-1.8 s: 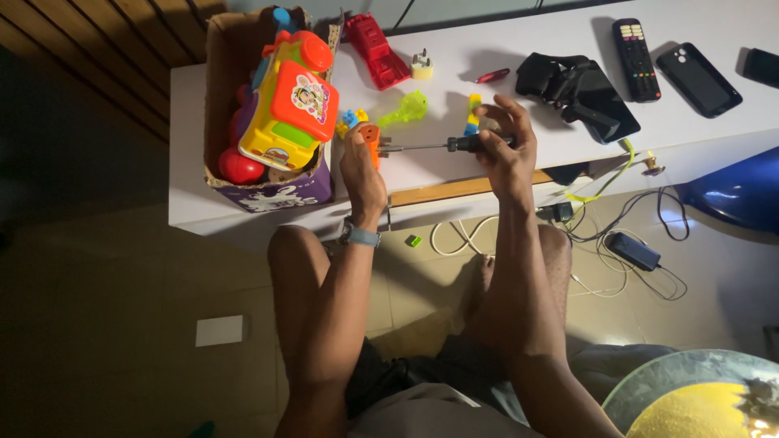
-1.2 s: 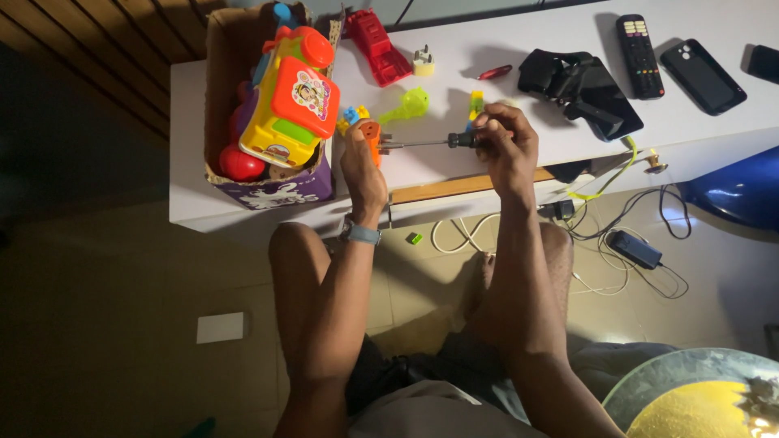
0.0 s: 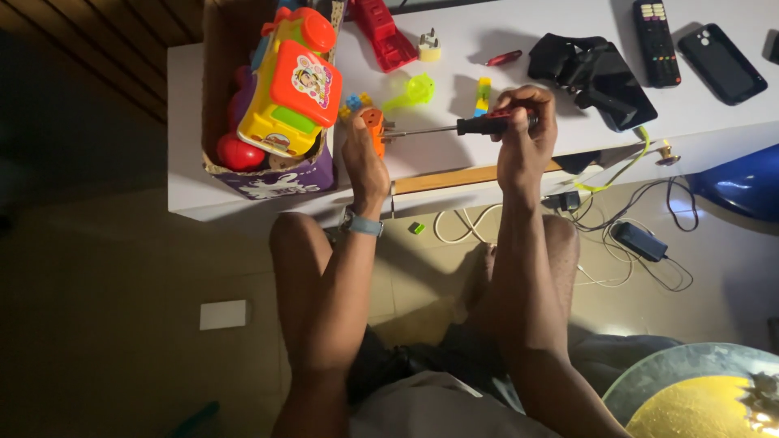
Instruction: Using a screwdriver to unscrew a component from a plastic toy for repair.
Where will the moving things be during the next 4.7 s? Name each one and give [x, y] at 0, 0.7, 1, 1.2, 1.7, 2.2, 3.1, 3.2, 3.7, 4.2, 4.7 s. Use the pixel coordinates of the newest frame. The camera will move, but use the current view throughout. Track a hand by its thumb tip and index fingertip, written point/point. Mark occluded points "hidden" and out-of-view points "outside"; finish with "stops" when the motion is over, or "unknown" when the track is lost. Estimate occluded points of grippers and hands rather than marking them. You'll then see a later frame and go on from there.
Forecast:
black and red screwdriver: [464, 127] [445, 137] [438, 140] [433, 138] [416, 157] [393, 172] [403, 163] [406, 164] [422, 165] stops
orange plastic toy piece with prongs: [372, 129] [365, 129] [364, 131] [366, 130] [370, 137] [372, 137] [371, 134] [374, 137] [383, 150] [379, 148] [377, 148]
left hand: [359, 123]/[372, 109] [357, 121]/[368, 111] [346, 122]/[365, 110] [340, 120]/[368, 109] [336, 117]/[369, 112] [336, 118]/[373, 110] [338, 116]/[371, 111] [341, 115]/[374, 111] [364, 129]/[382, 115] [353, 122]/[376, 113] [357, 127]/[374, 114]
right hand: [509, 110]/[518, 97] [464, 140]/[502, 101] [454, 157]/[494, 114] [452, 161]/[479, 119] [426, 170]/[437, 146] [403, 207]/[404, 202] [406, 190]/[421, 169] [403, 190]/[421, 163] [427, 174]/[456, 139] [423, 175]/[458, 143] [423, 179]/[446, 132]

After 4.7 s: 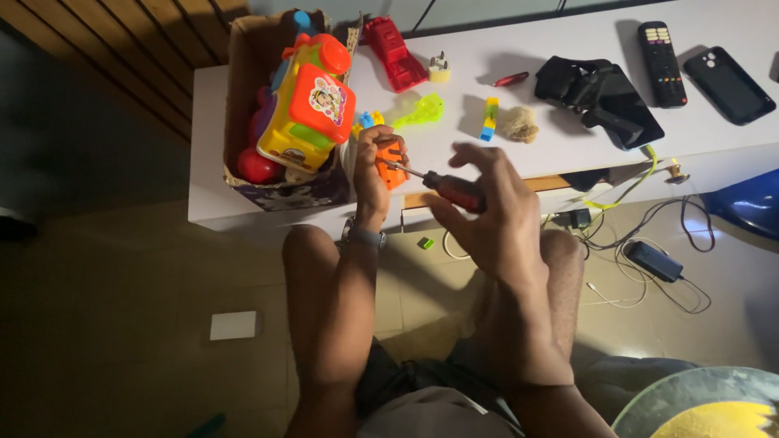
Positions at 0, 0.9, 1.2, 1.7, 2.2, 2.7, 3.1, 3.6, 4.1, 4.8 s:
right hand: [433, 196]/[456, 152] [447, 189]/[460, 153] [444, 181]/[473, 137] [437, 188]/[450, 160] [443, 196]/[480, 162] [427, 205]/[458, 166] [448, 202]/[448, 184] [441, 197]/[450, 160] [447, 184]/[470, 156] [453, 183]/[458, 139]

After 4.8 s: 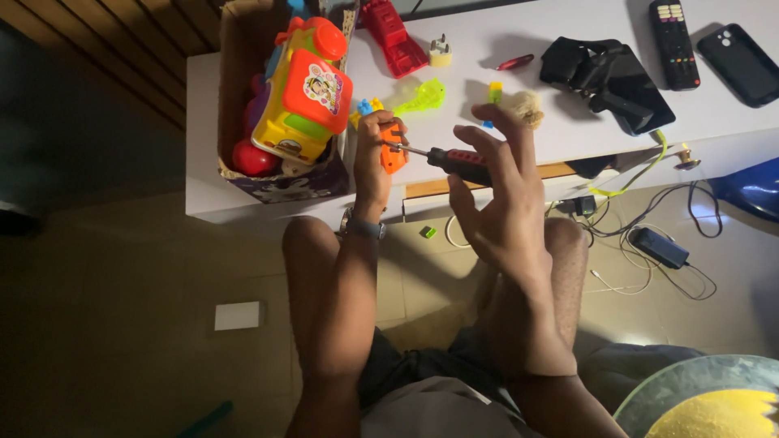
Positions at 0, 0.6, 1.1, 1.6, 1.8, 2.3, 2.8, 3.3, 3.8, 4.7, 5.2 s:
black and red screwdriver: [441, 157] [446, 153] [447, 158] [440, 165] [438, 164] [442, 154] [443, 155] [446, 151] [460, 144] [480, 144] [500, 126]
right hand: [455, 172]/[460, 126] [461, 163]/[473, 120] [459, 162]/[470, 125] [452, 173]/[459, 131] [441, 183]/[461, 143] [440, 173]/[467, 138] [446, 173]/[478, 129] [456, 161]/[482, 130] [484, 143]/[505, 131] [518, 139]/[536, 131] [561, 116]/[555, 114]

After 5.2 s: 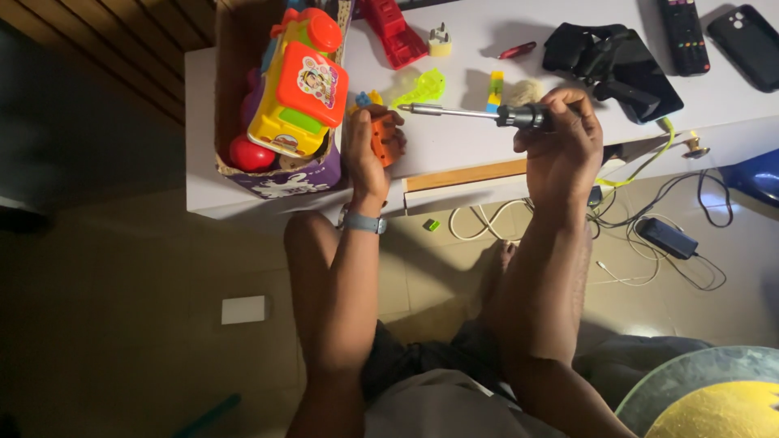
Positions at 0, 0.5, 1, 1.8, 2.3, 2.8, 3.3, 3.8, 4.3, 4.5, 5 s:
black and red screwdriver: [498, 116] [508, 123] [514, 129] [492, 132] [466, 141] [463, 141] [458, 143] [457, 145] [456, 150] [447, 145] [443, 151]
right hand: [561, 103]/[554, 101] [575, 107]/[565, 104] [579, 110]/[564, 111] [531, 119]/[545, 112] [495, 127]/[513, 121] [487, 140]/[509, 122] [476, 146]/[490, 127] [478, 136]/[487, 110] [481, 136]/[502, 106] [455, 158]/[482, 91] [460, 148]/[467, 121]

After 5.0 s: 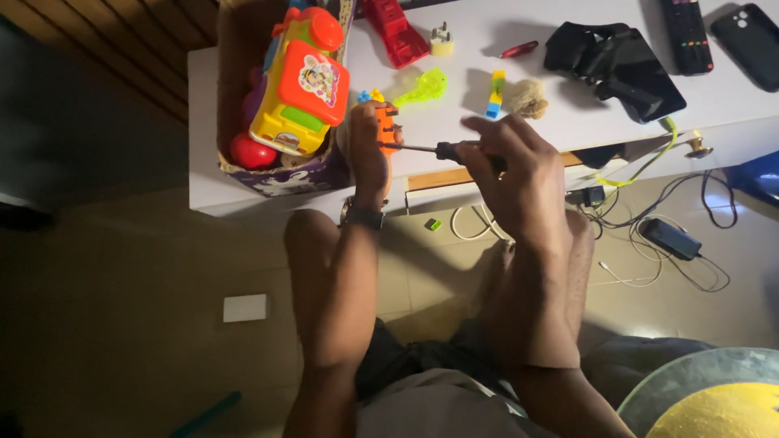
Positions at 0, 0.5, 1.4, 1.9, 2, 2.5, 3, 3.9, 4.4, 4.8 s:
left hand: [367, 110]/[379, 108] [370, 114]/[380, 107] [366, 112]/[378, 109] [366, 115]/[376, 109] [366, 113]/[377, 112] [367, 112]/[376, 107] [365, 117]/[373, 110] [380, 119]/[371, 114] [375, 116]/[375, 115] [371, 112]/[373, 111]
right hand: [464, 148]/[471, 121] [474, 133]/[490, 104] [467, 162]/[486, 132] [484, 142]/[498, 133] [480, 142]/[495, 129] [473, 151]/[498, 119] [474, 146]/[496, 110] [472, 157]/[502, 103] [471, 156]/[478, 128] [456, 162]/[478, 127]

